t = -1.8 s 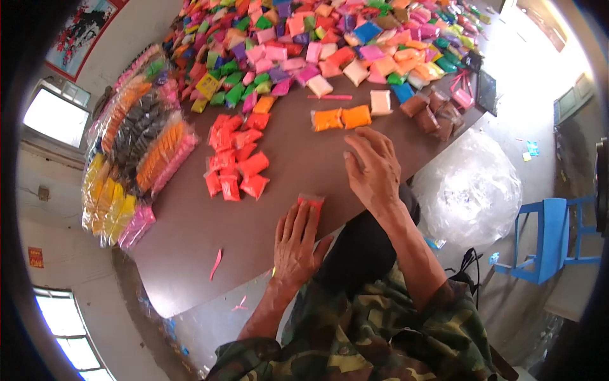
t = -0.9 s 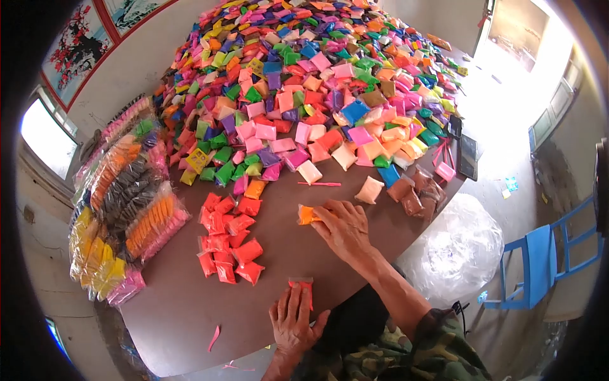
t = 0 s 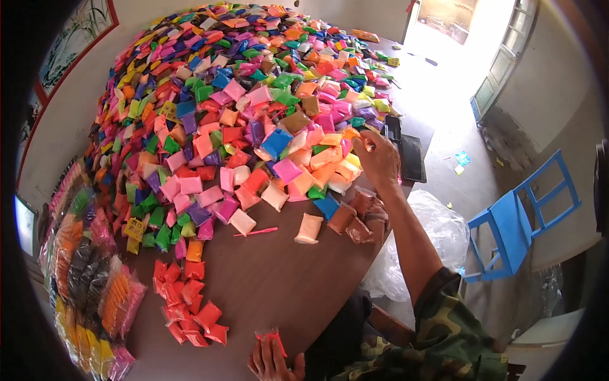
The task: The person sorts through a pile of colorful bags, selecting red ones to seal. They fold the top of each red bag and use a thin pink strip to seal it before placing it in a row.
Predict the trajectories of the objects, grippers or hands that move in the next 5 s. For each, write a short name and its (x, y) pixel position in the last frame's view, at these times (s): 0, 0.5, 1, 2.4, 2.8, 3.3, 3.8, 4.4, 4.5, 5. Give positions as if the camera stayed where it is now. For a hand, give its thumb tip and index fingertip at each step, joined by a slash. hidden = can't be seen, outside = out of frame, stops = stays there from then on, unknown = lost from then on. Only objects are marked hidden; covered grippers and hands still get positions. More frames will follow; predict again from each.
pair of orange clay packets: (353, 135) (345, 95) (350, 96) hidden hidden hidden hidden hidden hidden hidden
left hand: (302, 352)/(275, 336) (302, 352)/(275, 337) (304, 352)/(276, 336) (303, 357)/(282, 339) (307, 357)/(292, 340) (304, 363)/(286, 347) (291, 371)/(277, 362) outside outside outside
right hand: (355, 140)/(362, 133) (341, 97)/(352, 94) (346, 101)/(354, 97) (283, 356)/(273, 333) (290, 360)/(281, 336) (286, 359)/(276, 340) (281, 358)/(274, 338) (284, 350)/(273, 337) (284, 349)/(273, 339) (282, 350)/(278, 339)

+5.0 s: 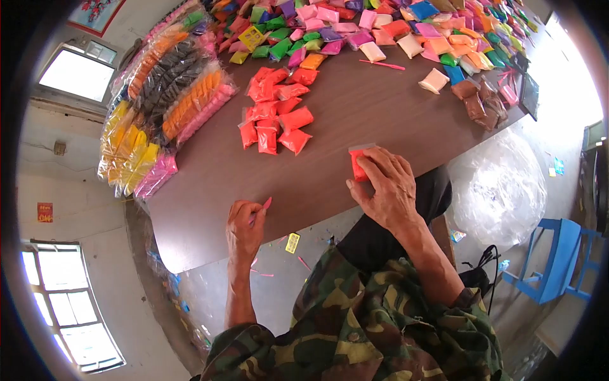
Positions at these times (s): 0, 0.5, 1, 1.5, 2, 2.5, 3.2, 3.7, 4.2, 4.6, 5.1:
thin pink plastic tool: (265, 206) (324, 174) (350, 161) (362, 158) (374, 155) hidden hidden hidden hidden hidden (332, 175)
left hand: (263, 209)/(259, 210) (318, 182)/(313, 176) (344, 163)/(340, 164) (360, 151)/(354, 151) (367, 151)/(360, 152) (361, 156)/(354, 156) (350, 173)/(343, 174) (345, 183)/(339, 186) (344, 180)/(338, 184) (340, 180)/(335, 185) (328, 177)/(322, 183)
right hand: (354, 183)/(362, 162) (360, 179)/(364, 163) (365, 185)/(365, 167) (369, 187)/(370, 170) (367, 188)/(369, 167) (368, 185)/(369, 171) (366, 183)/(368, 172) (363, 182)/(370, 171) (365, 181)/(366, 172) (363, 182)/(368, 174) (361, 181)/(370, 177)

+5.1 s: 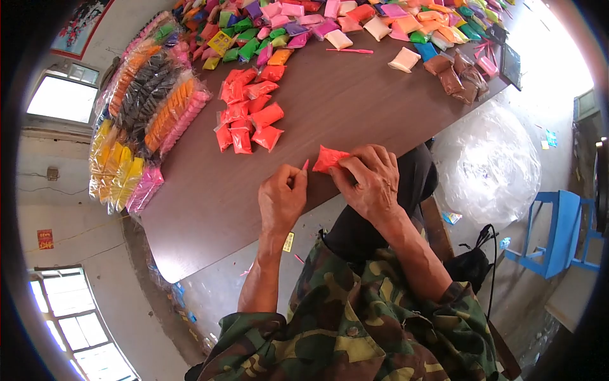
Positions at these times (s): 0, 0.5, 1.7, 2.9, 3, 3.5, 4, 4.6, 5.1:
red clay packet: (330, 160) (330, 160) (330, 162) (345, 149) (345, 149) (346, 149) (336, 96) (339, 76) (339, 76)
thin pink plastic tool: (305, 167) hidden (312, 149) (291, 168) (290, 168) (290, 167) (289, 166) (284, 166) (259, 161)
left hand: (303, 170)/(298, 177) (311, 173)/(305, 178) (308, 152)/(302, 153) (288, 175)/(283, 175) (287, 175)/(283, 174) (286, 173)/(282, 174) (286, 172)/(281, 174) (280, 172)/(276, 174) (255, 166)/(261, 172)
right hand: (336, 170)/(343, 165) (338, 169)/(345, 164) (341, 171)/(341, 162) (330, 194)/(338, 153) (330, 197)/(339, 156) (336, 184)/(337, 155) (352, 113)/(337, 102) (310, 118)/(301, 108) (283, 142)/(283, 139)

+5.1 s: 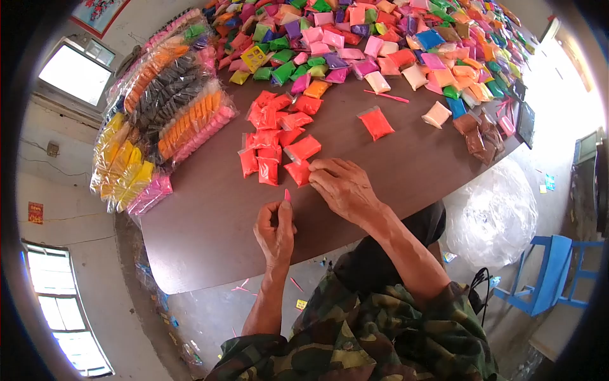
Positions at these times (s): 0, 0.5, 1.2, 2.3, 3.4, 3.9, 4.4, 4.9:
thin pink plastic tool: (287, 196) (290, 197) (295, 197) (338, 207) (363, 190) hidden hidden hidden
red clay packet: (300, 172) (351, 215) (351, 209) (351, 213) stops
left hand: (285, 201)/(288, 207) (288, 203)/(291, 209) (292, 201)/(292, 208) (334, 209)/(330, 208) (357, 193)/(352, 189) (339, 207)/(334, 207) (341, 212)/(338, 211) (345, 218)/(339, 220)
right hand: (316, 183)/(317, 180) (356, 201)/(358, 199) (352, 222)/(354, 206) (357, 231)/(353, 219) (362, 233)/(353, 222) (356, 233)/(357, 221) (357, 238)/(360, 225) (357, 237)/(361, 225)

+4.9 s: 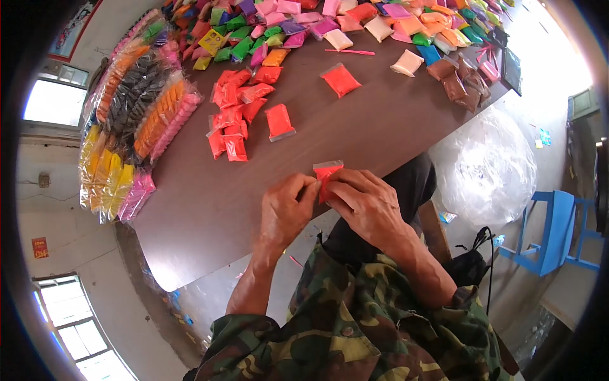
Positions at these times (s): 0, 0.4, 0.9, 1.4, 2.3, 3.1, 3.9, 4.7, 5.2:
thin pink plastic tool: hidden hidden hidden (343, 161) (294, 187) (295, 194) hidden (295, 188) (285, 192)
red clay packet: (327, 179) (327, 179) (330, 180) (332, 180) (320, 188) stops
left hand: (317, 183)/(311, 186) (315, 178)/(310, 180) (328, 168)/(324, 163) (336, 161)/(329, 161) (293, 196)/(292, 193) (295, 202)/(293, 200) (310, 207)/(305, 206) (296, 200)/(292, 197) (282, 199)/(279, 198)
right hand: (332, 202)/(334, 189) (333, 202)/(331, 188) (333, 202)/(332, 189) (330, 202)/(330, 189) (322, 196)/(329, 186) (328, 192)/(329, 187) (327, 186)/(333, 185) (328, 185)/(334, 183) (327, 199)/(327, 188)

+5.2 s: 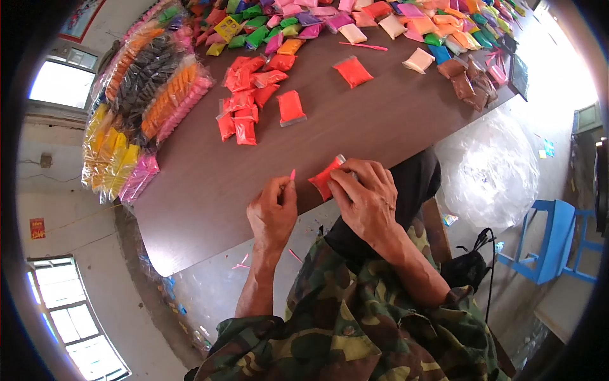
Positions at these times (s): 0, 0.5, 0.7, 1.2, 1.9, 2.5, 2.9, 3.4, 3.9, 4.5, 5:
thin pink plastic tool: (292, 176) (278, 171) stops
red clay packet: (326, 177) (327, 176) (327, 176) (334, 172) (378, 94) (346, 67) (349, 66) (347, 65) (348, 65) (344, 60) (344, 60)
red clay packet: (290, 108) (290, 108) (290, 108) (290, 108) (290, 108) (290, 108) (290, 108) (290, 108) (290, 108) (290, 108) (297, 121)
left hand: (288, 183)/(286, 182) (277, 177)/(273, 178) stops
right hand: (335, 185)/(335, 174) (325, 208)/(320, 178) (326, 209)/(319, 180) (326, 202)/(322, 181) (386, 102)/(388, 87) (361, 70)/(353, 62) (369, 74)/(360, 65) (350, 87)/(352, 62) (355, 88)/(353, 65) (339, 98)/(335, 74) (298, 134)/(292, 112)

